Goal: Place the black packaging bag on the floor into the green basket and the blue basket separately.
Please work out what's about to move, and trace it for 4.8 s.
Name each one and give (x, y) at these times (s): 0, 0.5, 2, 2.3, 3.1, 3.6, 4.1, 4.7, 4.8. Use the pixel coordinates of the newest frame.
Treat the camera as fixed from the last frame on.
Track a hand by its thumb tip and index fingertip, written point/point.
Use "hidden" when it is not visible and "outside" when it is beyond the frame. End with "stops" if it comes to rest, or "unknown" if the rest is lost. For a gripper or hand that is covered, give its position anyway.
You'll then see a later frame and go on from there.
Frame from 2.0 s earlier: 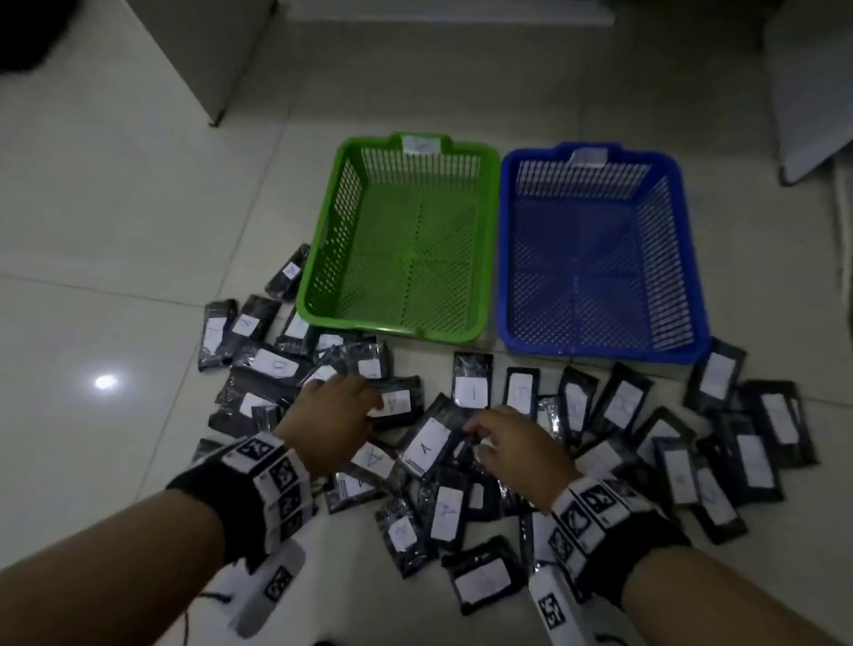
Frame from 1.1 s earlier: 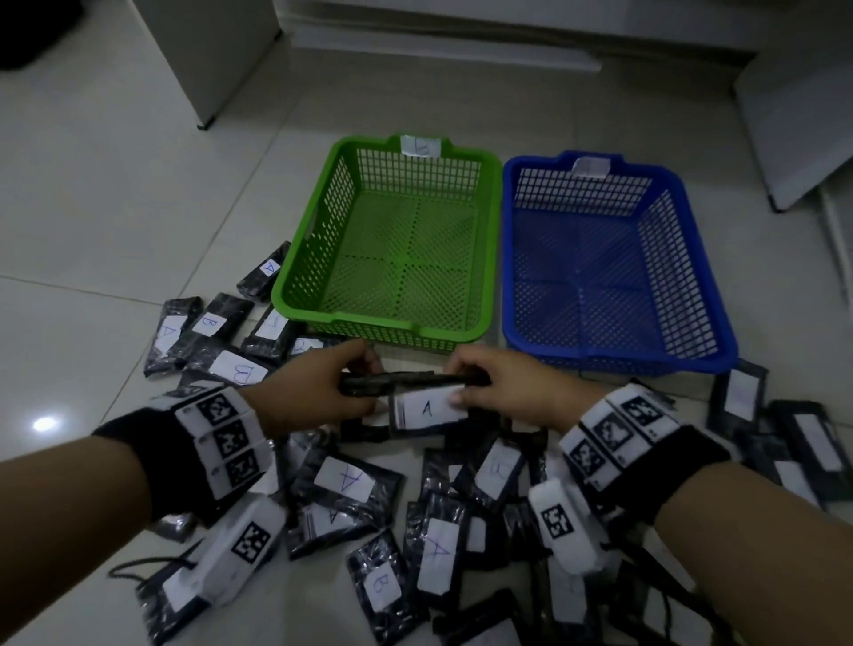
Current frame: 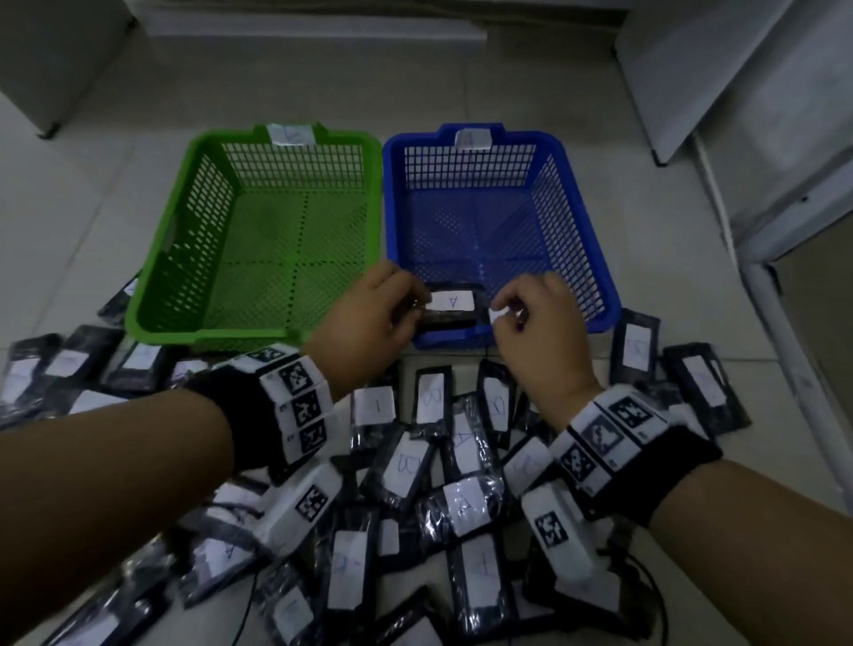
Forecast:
black bag labeled A: (450, 304) (438, 316) (438, 316) (438, 316) hidden hidden hidden hidden hidden
black bag labeled A: (504, 314) (526, 309) stops
black bag labeled A: (375, 404) (384, 392) (474, 306) (462, 309) (462, 309) (462, 309) hidden hidden hidden
black bag labeled B: (431, 398) (426, 392) hidden (326, 323) hidden hidden hidden hidden hidden
black bag labeled B: (403, 466) (403, 466) (403, 466) (403, 466) (338, 289) (323, 303) (312, 312) stops
black bag labeled A: (464, 506) (464, 506) (464, 506) (464, 506) (422, 339) (460, 269) (442, 305) (454, 310) (454, 310)
black bag labeled A: (465, 440) (465, 440) (465, 440) (465, 440) (396, 387) (451, 292) hidden hidden hidden
left hand: (415, 314)/(424, 302) (393, 417)/(354, 373) (447, 296)/(461, 285) (424, 430)/(426, 397) (305, 276)/(314, 251) (303, 280)/(319, 270) (326, 381)/(343, 378) (365, 494)/(375, 457) (363, 477)/(366, 456)
right hand: (511, 315)/(498, 309) (413, 412)/(434, 357) (521, 328)/(516, 324) (475, 399)/(470, 379) (406, 346)/(409, 319) (483, 262)/(499, 260) (467, 299)/(475, 277) (422, 495)/(436, 444) (426, 479)/(439, 443)

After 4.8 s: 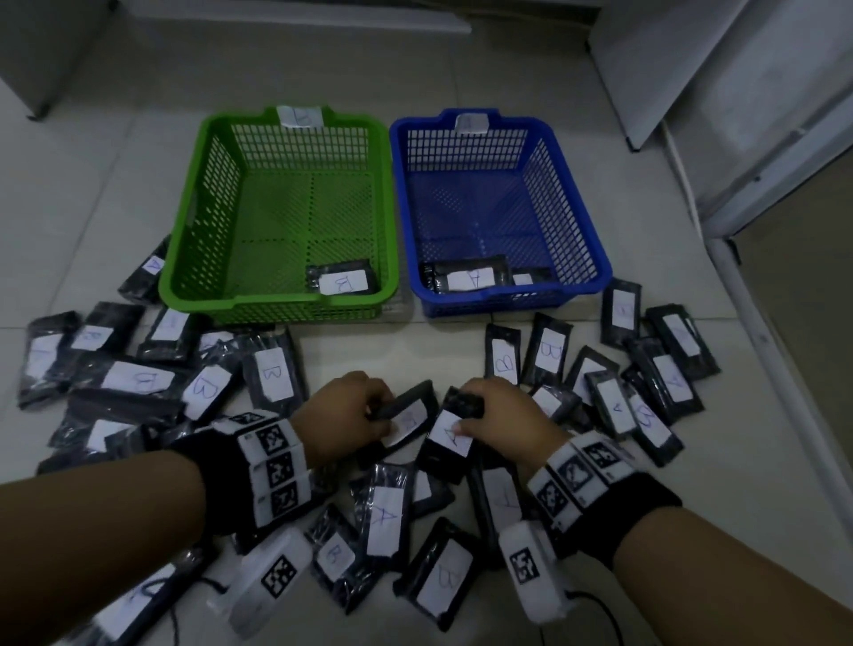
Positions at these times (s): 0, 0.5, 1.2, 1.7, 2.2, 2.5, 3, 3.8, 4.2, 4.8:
black bag labeled B: (404, 421) (337, 246) (346, 282) (344, 273) stops
black bag labeled A: (450, 433) (440, 276) (465, 277) (474, 281) stops
black bag labeled B: (273, 373) (273, 373) (273, 373) (277, 367) (246, 350) (279, 256) (328, 257) (326, 247) stops
black bag labeled A: (292, 455) (292, 455) (292, 455) (292, 455) (300, 425) (351, 298) (473, 244) stops
black bag labeled B: (503, 357) (503, 357) (503, 357) (503, 357) (503, 357) hidden hidden (500, 362) (495, 371) (332, 228)
black bag labeled B: (549, 349) (549, 349) (549, 349) (549, 349) (549, 349) hidden hidden (544, 356) (538, 364) (442, 338)
left hand: (394, 429)/(395, 411) (310, 240)/(327, 219) (319, 284)/(329, 280) (275, 392)/(257, 336) (254, 357)/(253, 354) (238, 243)/(225, 203) (320, 276)/(316, 263) (505, 372)/(476, 338) (507, 383)/(485, 375) (325, 251)/(309, 207)
right hand: (451, 427)/(458, 398) (461, 269)/(459, 249) (482, 271)/(487, 233) (310, 447)/(309, 419) (310, 431)/(311, 417) (370, 306)/(357, 294) (479, 257)/(489, 229) (568, 358)/(540, 339) (560, 356)/(530, 339) (451, 335)/(462, 319)

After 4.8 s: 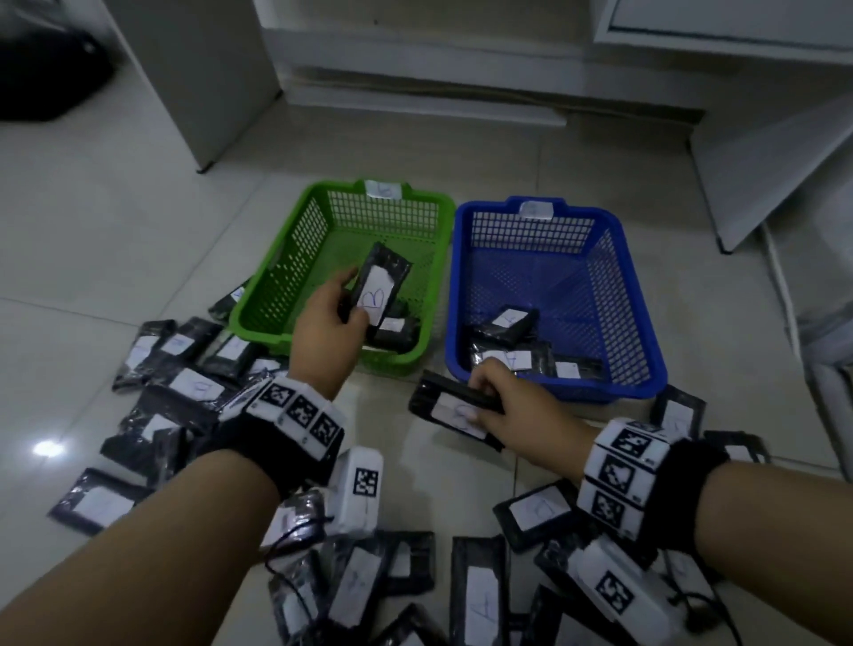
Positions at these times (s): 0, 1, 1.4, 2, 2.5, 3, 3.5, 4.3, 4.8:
black bag labeled B: (377, 289) (339, 312) (339, 312) (339, 312) (339, 312) (339, 312) (339, 312) hidden hidden
black bag labeled B: (456, 412) (345, 333) (360, 339) (360, 339) (360, 339) (360, 339) (360, 339) hidden hidden
black bag labeled A: hidden (281, 527) (288, 513) (392, 366) (525, 320) (519, 362) (505, 360) stops
black bag labeled A: (356, 586) (356, 586) (355, 583) (477, 359) (574, 342) (573, 355) stops
black bag labeled B: (538, 509) (538, 509) (538, 509) (538, 509) (538, 509) (538, 509) (551, 513) (473, 307) (378, 289)
black bag labeled A: (643, 538) (643, 538) (643, 538) (643, 538) (643, 538) (643, 538) (627, 524) (538, 331) (503, 333)
left hand: (360, 310)/(356, 270) (267, 561)/(273, 496) (277, 541)/(270, 489) (383, 374)/(382, 348) (507, 322)/(512, 299) (494, 366)/(509, 348) (550, 536)/(540, 485) (459, 310)/(465, 296) (368, 294)/(358, 276)
right hand: (458, 412)/(473, 398) (358, 372)/(337, 362) (368, 580)/(334, 543) (488, 368)/(484, 359) (599, 364)/(595, 355) (610, 412)/(590, 393) (622, 542)/(612, 491) (551, 328)/(560, 335) (535, 348)/(540, 324)

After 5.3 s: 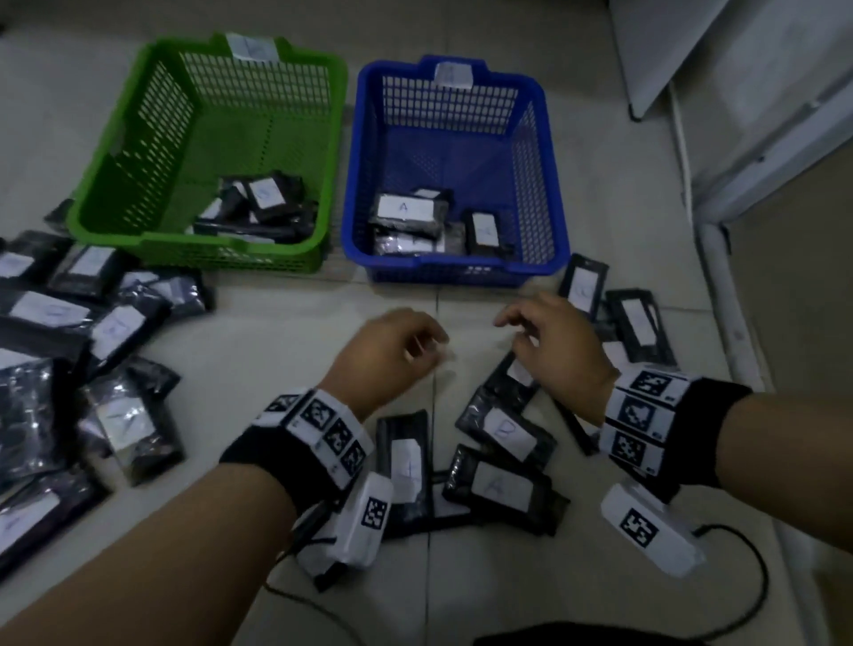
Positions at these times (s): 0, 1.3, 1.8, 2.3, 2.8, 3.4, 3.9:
black bag labeled B: (508, 432) (206, 181) (151, 200) (147, 194) stops
black bag labeled B: (517, 376) (316, 191) (257, 190) (269, 192) stops
black bag labeled A: (309, 445) (309, 445) (309, 445) (313, 441) (312, 345) (420, 189) (400, 169)
black bag labeled A: (405, 469) (405, 469) (405, 469) (399, 472) (381, 400) (485, 204) (501, 212)
left hand: (442, 364)/(448, 343) (149, 166)/(128, 144) (122, 230)/(100, 197) (301, 475)/(310, 417) (304, 339)/(297, 332) (429, 216)/(415, 178) (500, 248)/(509, 231)
right hand: (527, 342)/(502, 329) (335, 187)/(334, 172) (281, 203)/(266, 186) (391, 450)/(358, 436) (400, 391)/(391, 363) (501, 227)/(502, 205) (617, 280)/(600, 263)

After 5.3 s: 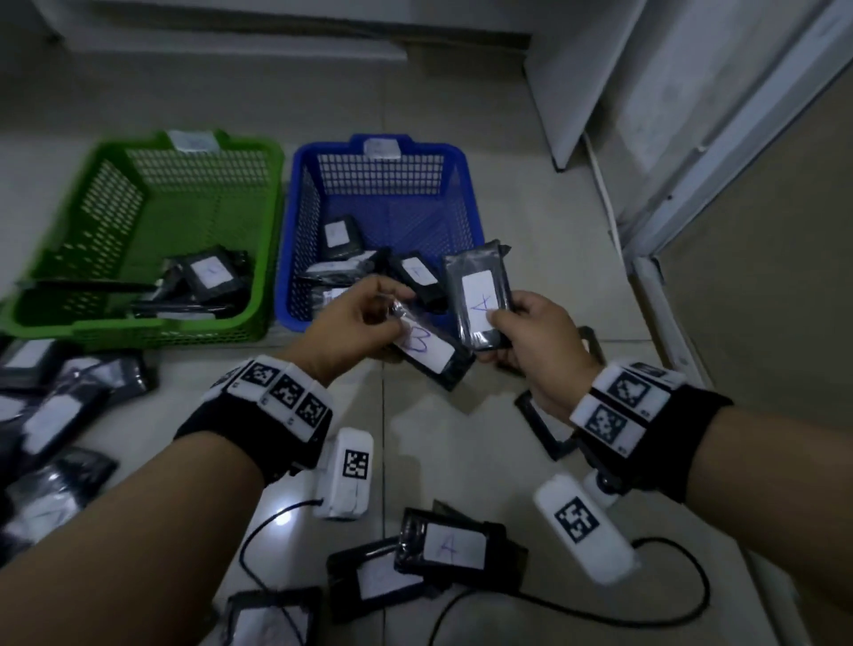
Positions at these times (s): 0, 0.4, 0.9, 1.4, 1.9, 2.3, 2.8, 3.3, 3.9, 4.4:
black bag labeled B: (424, 344) (244, 249) (200, 270) (200, 270) (200, 270) (200, 270) (200, 270) hidden hidden hidden
black bag labeled A: (480, 298) (397, 265) (407, 261) stops
black bag labeled B: (523, 332) (523, 332) (523, 332) (523, 332) (528, 336) (538, 339) (345, 252) (177, 257) (203, 263) (203, 263)
black bag labeled A: (572, 354) (572, 354) (572, 354) (572, 358) (572, 362) (574, 350) (414, 267) (348, 255) stops
left hand: (403, 327)/(411, 302) (216, 257)/(196, 247) (221, 312)/(211, 295) (443, 353)/(454, 343) (533, 364)/(515, 315) (536, 361)/(527, 359) (344, 276)/(344, 258) (179, 284)/(162, 273) (357, 310)/(366, 290) (551, 428)/(555, 378)
right hand: (491, 318)/(483, 307) (411, 295)/(402, 266) (395, 331)/(398, 303) (536, 374)/(546, 326) (564, 381)/(590, 352) (576, 351)/(578, 346) (426, 289)/(412, 261) (361, 292)/(361, 260) (504, 368)/(500, 318) (573, 395)/(595, 354)

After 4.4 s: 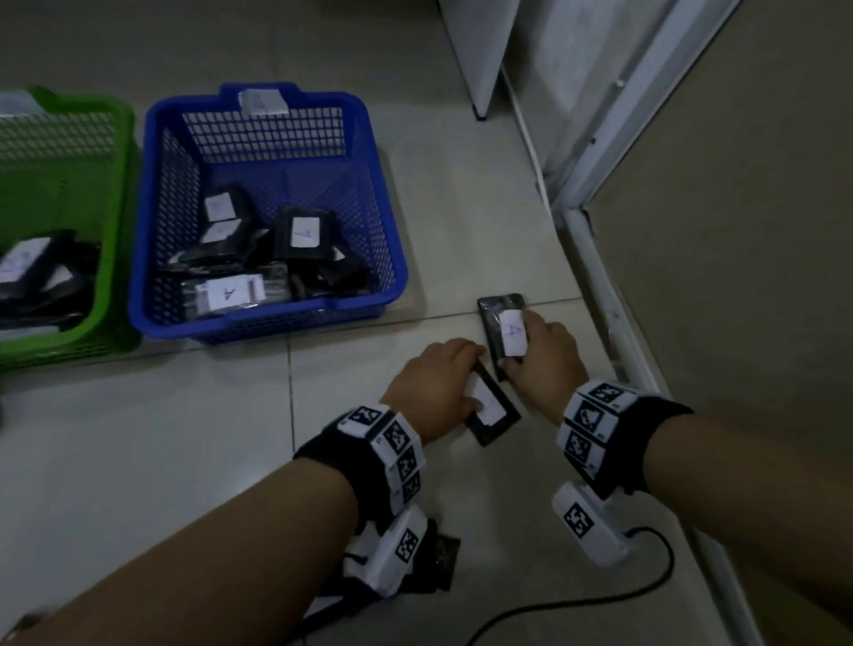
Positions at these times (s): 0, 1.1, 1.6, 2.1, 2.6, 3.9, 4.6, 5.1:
black bag labeled B: (486, 404) (83, 284) (3, 289) outside outside hidden hidden hidden
black bag labeled A: (509, 333) (214, 230) (179, 236) (179, 236) (179, 236) hidden hidden hidden
black bag labeled B: (291, 601) (291, 601) (291, 601) (291, 601) (264, 528) outside outside outside
black bag labeled A: (375, 553) (375, 553) (375, 553) (368, 556) (345, 490) (185, 218) (174, 225) (174, 225)
black bag labeled B: outside outside outside outside outside outside outside (144, 633)
slim black bag with white label: hidden hidden hidden (347, 590) (347, 590) (347, 590) (326, 573) (165, 541)
left hand: (477, 406)/(479, 350) (45, 299)/(51, 287) (19, 325)/(2, 294) (303, 561)/(300, 506) (274, 530)/(259, 525) outside (174, 570)/(173, 537) (170, 579)/(161, 559)
right hand: (501, 365)/(522, 318) (256, 252)/(257, 232) (241, 301)/(218, 261) (368, 578)/(363, 502) (352, 512)/(368, 479) (197, 249)/(219, 251) (360, 535)/(357, 484) (226, 497)/(247, 447)

